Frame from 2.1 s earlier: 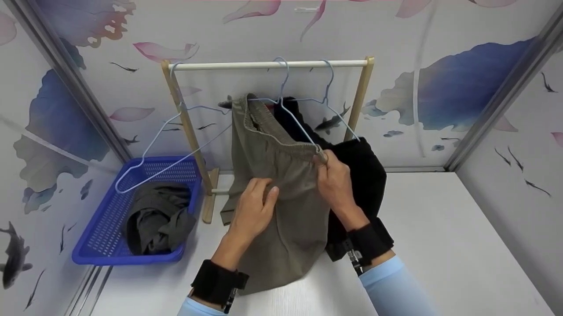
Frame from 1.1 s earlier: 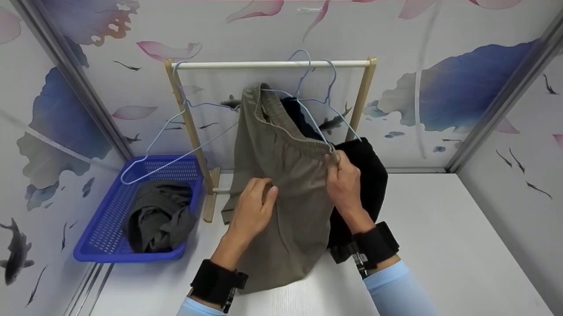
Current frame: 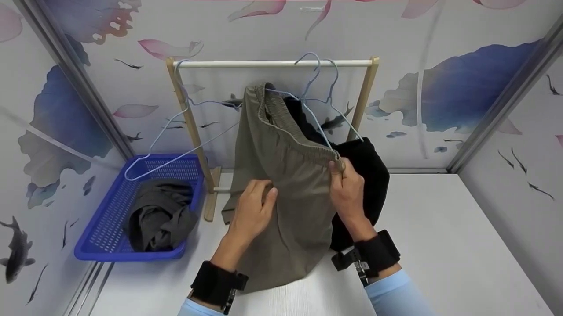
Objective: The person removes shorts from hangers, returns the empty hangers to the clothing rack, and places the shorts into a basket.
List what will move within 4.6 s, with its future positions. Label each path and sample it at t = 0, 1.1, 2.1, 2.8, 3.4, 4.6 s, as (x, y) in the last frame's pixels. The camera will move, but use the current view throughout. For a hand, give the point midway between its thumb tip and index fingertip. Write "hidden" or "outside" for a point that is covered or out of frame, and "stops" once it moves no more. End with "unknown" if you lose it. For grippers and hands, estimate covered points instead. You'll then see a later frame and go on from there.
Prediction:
olive-gray shorts: (284, 192) (284, 204) (282, 222) (278, 232) (278, 235) (277, 238)
light blue wire hanger: (303, 104) (298, 127) (287, 159) (278, 183) (279, 193) (280, 200)
left hand: (279, 187) (275, 190) (270, 191) (264, 194) (254, 199) (245, 196)
right hand: (335, 165) (336, 186) (332, 211) (329, 227) (333, 234) (338, 237)

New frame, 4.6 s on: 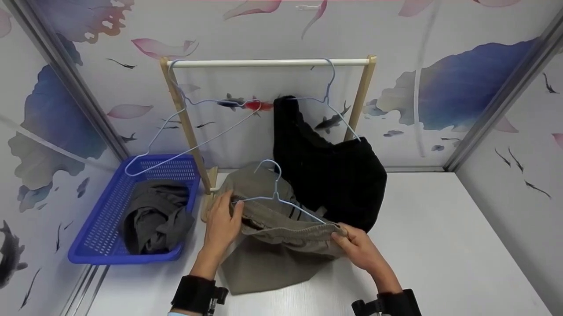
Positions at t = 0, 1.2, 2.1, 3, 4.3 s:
olive-gray shorts: (274, 239) (278, 240) (283, 239) stops
light blue wire hanger: (277, 201) (284, 205) (287, 196) (294, 206) (298, 205)
left hand: (242, 197) (242, 212) (245, 204) (254, 213) (246, 213)
right hand: (336, 237) (342, 231) (348, 209) (347, 218) (351, 219)

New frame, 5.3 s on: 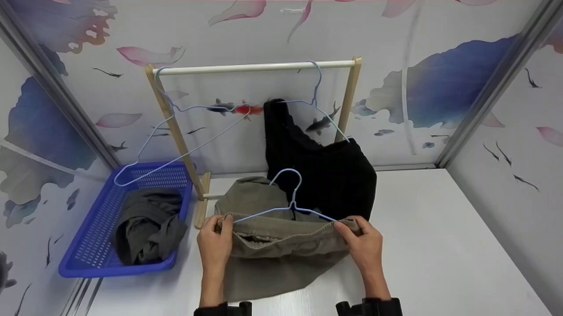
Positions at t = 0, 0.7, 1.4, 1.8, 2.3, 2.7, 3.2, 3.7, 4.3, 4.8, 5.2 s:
left hand: (235, 219) (230, 217) (230, 214) (227, 214) (223, 215) (221, 215) (214, 211) (216, 212) (214, 213) (216, 215) (218, 217)

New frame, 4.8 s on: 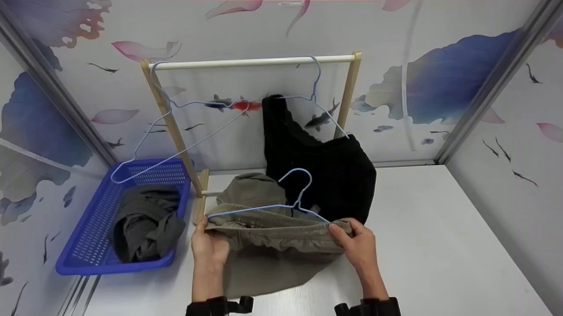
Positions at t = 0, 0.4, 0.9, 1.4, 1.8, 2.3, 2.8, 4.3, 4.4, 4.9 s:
light blue wire hanger: (294, 208) (294, 207) (294, 207) (294, 207) (293, 208) (290, 208) (290, 207) (282, 214) stops
left hand: (214, 212) (216, 214) (218, 214) (221, 212) (224, 213) (223, 215) (226, 213) (256, 215) (261, 215) (278, 215)
right hand: (337, 226) (338, 226) (337, 226) (336, 227) (333, 228) (331, 228) (330, 228) (325, 229) stops

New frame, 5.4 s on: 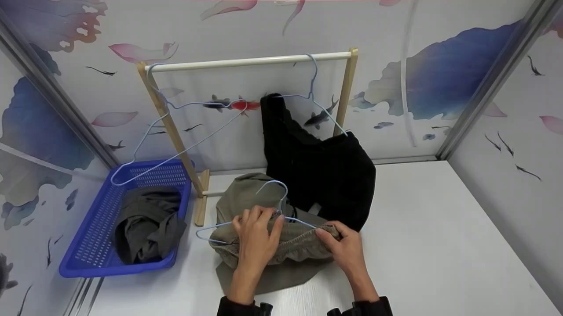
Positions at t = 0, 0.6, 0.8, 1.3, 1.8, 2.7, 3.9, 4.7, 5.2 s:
light blue wire hanger: (278, 218) (277, 218) (277, 218) (274, 218) (267, 217) (256, 214) (249, 213) (254, 217) (257, 219)
left hand: (285, 214) (283, 217) (282, 217) (279, 216) (272, 215) (259, 213) (251, 211) (253, 213) (242, 221)
right hand: (323, 229) (322, 228) (323, 228) (326, 228) (329, 227) (333, 225) (336, 223) (340, 224) (343, 223)

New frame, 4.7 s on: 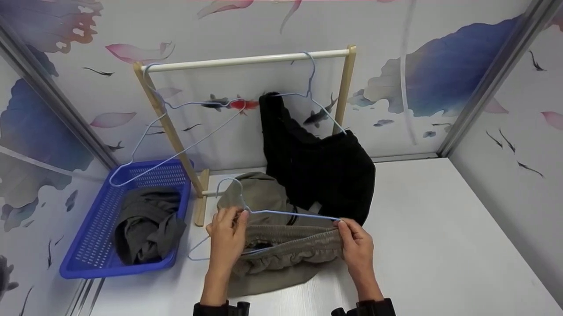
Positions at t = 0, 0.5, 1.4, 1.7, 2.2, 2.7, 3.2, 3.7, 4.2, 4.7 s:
light blue wire hanger: (253, 217) (257, 219) (263, 225) (263, 225) (263, 222) (252, 211) (241, 202) (235, 197) (234, 190) (236, 198)
left hand: (252, 213) (241, 221) (235, 232) (234, 231) (233, 229) (223, 226) (215, 222) (209, 216) (204, 207) (205, 209)
right hand: (340, 222) (343, 222) (346, 222) (347, 222) (350, 216) (338, 221) (330, 225) (324, 228) (322, 229) (327, 219)

